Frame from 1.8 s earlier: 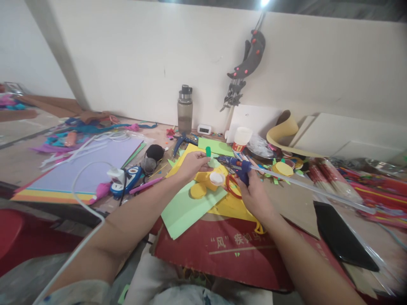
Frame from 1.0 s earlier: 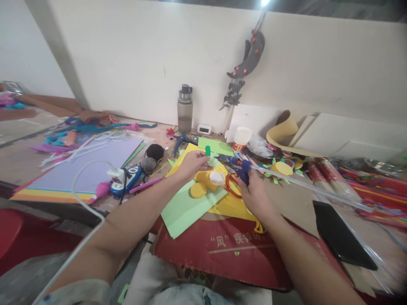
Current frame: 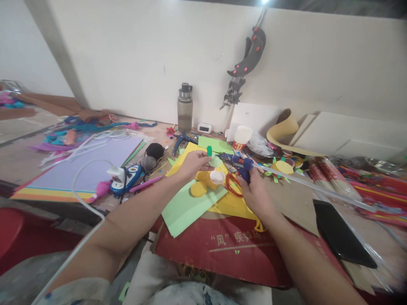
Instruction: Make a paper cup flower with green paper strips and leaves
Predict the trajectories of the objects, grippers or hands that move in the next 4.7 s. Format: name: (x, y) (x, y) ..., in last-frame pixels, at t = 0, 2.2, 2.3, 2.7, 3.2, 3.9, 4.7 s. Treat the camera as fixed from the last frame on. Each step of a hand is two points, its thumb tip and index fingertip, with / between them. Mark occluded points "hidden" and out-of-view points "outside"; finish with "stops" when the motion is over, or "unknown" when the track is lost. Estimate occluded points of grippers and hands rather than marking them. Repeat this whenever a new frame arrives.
blue hot glue gun: (242, 164) hidden hidden (292, 194) (297, 204) stops
pale green paper circle with green tab: (214, 158) (214, 159) (215, 160) (216, 160) (217, 161) (227, 175) (224, 166)
left hand: (212, 158)/(209, 159) (213, 156)/(208, 156) (213, 157)/(209, 157) (214, 157)/(210, 157) (216, 158)/(212, 159) (225, 176)/(223, 170) (220, 168)/(218, 163)

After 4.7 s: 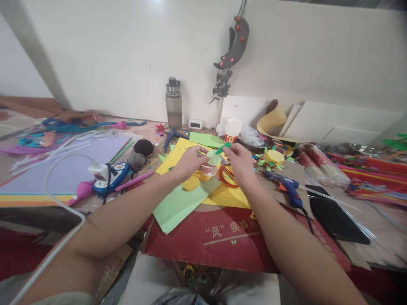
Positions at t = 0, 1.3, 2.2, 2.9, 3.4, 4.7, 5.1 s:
white bottle cap: (209, 170) (209, 170) (209, 170) (210, 170) (206, 163) (205, 159) (205, 159)
left hand: (212, 160)/(209, 155) (213, 162)/(214, 157) (210, 163)/(211, 161) (213, 174)/(209, 158) (209, 174)/(210, 162) (212, 163)/(212, 155) (216, 154)/(213, 158)
right hand: (223, 147)/(226, 152) (221, 151)/(222, 153) (215, 156)/(216, 160) (221, 154)/(220, 156) (214, 160)/(217, 163) (214, 153)/(217, 157) (217, 152)/(220, 155)

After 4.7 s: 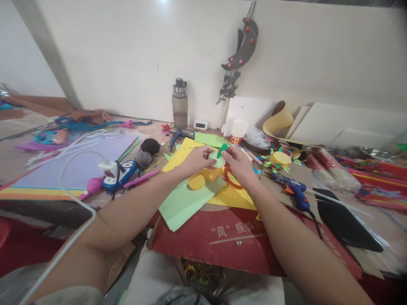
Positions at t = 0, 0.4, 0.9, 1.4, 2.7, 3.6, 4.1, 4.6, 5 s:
pale green paper circle with green tab: (218, 159) (220, 161) (221, 159) (219, 158) (220, 151) (216, 164) (216, 163) (215, 161) (216, 158)
white bottle cap: (211, 158) (211, 158) (211, 158) (211, 158) (212, 170) (208, 163) (211, 163) (213, 163) (216, 164)
left hand: (218, 163)/(218, 155) (222, 154)/(219, 158) (220, 154)/(212, 157) (217, 149)/(212, 156) (222, 158)/(212, 156) (213, 176)/(214, 159) (214, 174)/(220, 155) (216, 171)/(219, 154) (221, 162)/(219, 156)
right hand: (220, 153)/(223, 156) (223, 152)/(226, 155) (226, 150)/(228, 152) (228, 149)/(229, 150) unknown

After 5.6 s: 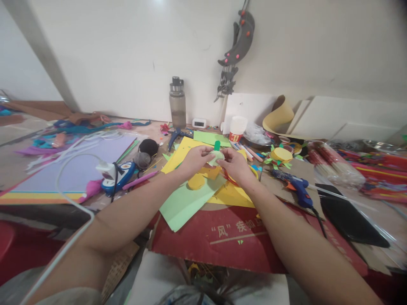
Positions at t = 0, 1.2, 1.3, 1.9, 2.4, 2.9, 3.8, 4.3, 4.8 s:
pale green paper circle with green tab: (216, 157) (217, 150) (216, 151) (216, 153) (217, 155) (215, 155) (214, 153) (210, 148) (208, 148)
left hand: (218, 156)/(216, 151) (215, 154)/(215, 154) (216, 155)/(216, 155) (219, 151)/(215, 153) (221, 154)/(216, 154) (220, 154)/(214, 154) (215, 149)/(212, 150) (213, 151)/(210, 150) (210, 145)/(206, 146)
right hand: (217, 160)/(218, 157) (221, 150)/(222, 145) (222, 149)/(222, 149) (228, 145)/(226, 144) (227, 147)/(225, 145) (228, 143)/(225, 149) (227, 149)/(229, 148) stops

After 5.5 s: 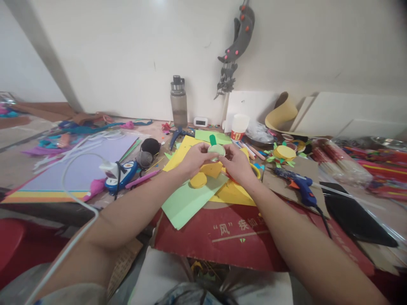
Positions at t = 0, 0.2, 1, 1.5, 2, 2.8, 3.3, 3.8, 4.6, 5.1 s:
pale green paper circle with green tab: (217, 150) (213, 148) (193, 133) (205, 161) stops
red and yellow handled scissors: (235, 174) (235, 174) (235, 174) (235, 174) (235, 174) (236, 167) (238, 150) (223, 162) (221, 164) (220, 164)
dark green paper strip: hidden hidden (180, 165) (180, 165) (180, 165) (182, 161) (189, 152) (191, 132) (196, 141) (196, 141)
left hand: (219, 156)/(212, 151) (216, 150)/(209, 146) (198, 137)/(193, 133) (200, 148)/(195, 149) (184, 165)/(182, 159) (181, 164)/(180, 160) (189, 157)/(186, 155) (198, 136)/(191, 138) (201, 146)/(198, 145) (200, 145)/(197, 145)
right hand: (218, 157)/(219, 152) (223, 151)/(224, 146) (228, 150)/(225, 152) (222, 155)/(219, 158) (222, 156)/(219, 157) (235, 170)/(238, 163) (236, 155)/(233, 139) (217, 162)/(215, 159) (216, 167)/(212, 166) (214, 167)/(213, 169)

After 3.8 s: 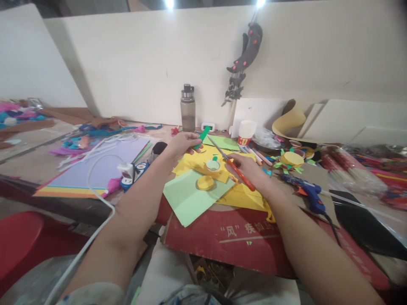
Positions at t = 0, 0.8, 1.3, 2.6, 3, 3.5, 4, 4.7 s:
dark green paper strip: (202, 137) (206, 145) (206, 145) (204, 150) (192, 159) stops
small dark green paper piece: hidden hidden hidden hidden (205, 150) (205, 149) (207, 145) (212, 136)
left hand: (207, 141)/(201, 142) (210, 149)/(206, 149) (209, 149)/(206, 149) (208, 152)/(205, 153) (197, 158)/(196, 158) (205, 152)/(207, 147) unknown
right hand: (225, 165)/(223, 163) (225, 170)/(220, 169) (223, 170)/(221, 172) (222, 172)/(221, 175) (226, 166)/(225, 167) (225, 164)/(224, 164) unknown

